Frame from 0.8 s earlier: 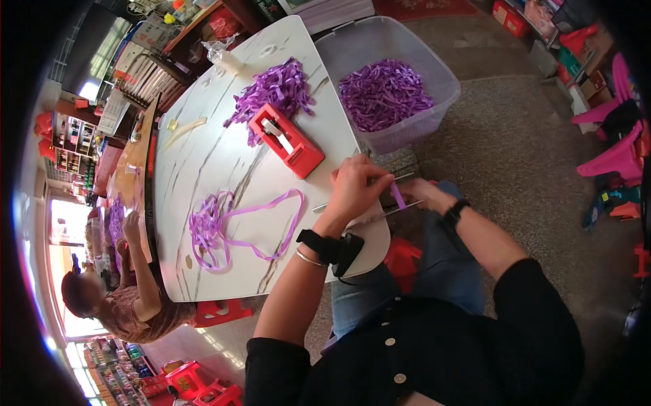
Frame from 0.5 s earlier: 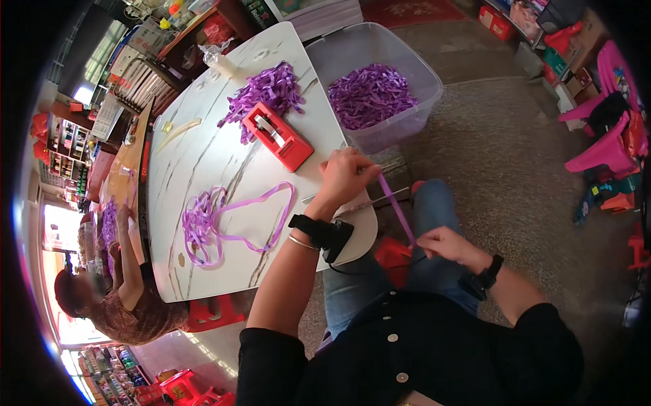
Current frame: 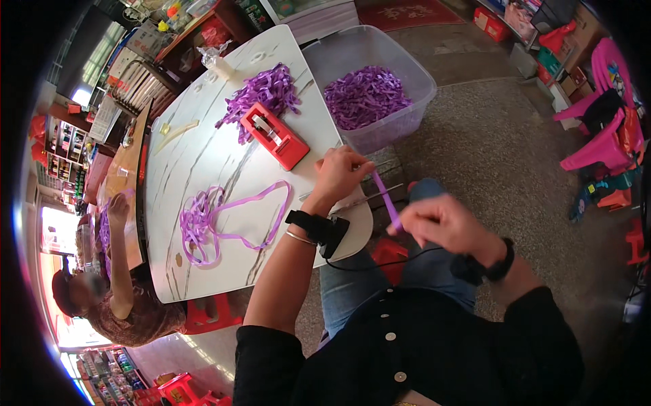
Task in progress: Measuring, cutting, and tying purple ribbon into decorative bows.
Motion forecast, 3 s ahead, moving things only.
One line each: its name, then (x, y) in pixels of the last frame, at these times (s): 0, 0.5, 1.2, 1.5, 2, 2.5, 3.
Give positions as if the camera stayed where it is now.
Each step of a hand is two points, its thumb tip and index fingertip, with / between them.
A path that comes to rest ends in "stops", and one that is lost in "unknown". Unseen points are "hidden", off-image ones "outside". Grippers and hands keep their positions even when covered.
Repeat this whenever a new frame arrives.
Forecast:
purple ribbon strip: (386, 197) (371, 165) (381, 183) stops
left hand: (370, 168)/(366, 167) (353, 153)/(352, 158) (373, 169)/(367, 169) (374, 169)/(367, 171) (368, 161)/(368, 164) (369, 202)/(386, 208) (359, 195)/(385, 200)
right hand: (407, 224)/(396, 230) (363, 134)/(356, 141) (387, 197)/(386, 200) (388, 194)/(388, 193) (386, 194)/(383, 194) (385, 198)/(383, 199) (393, 193)/(394, 202)

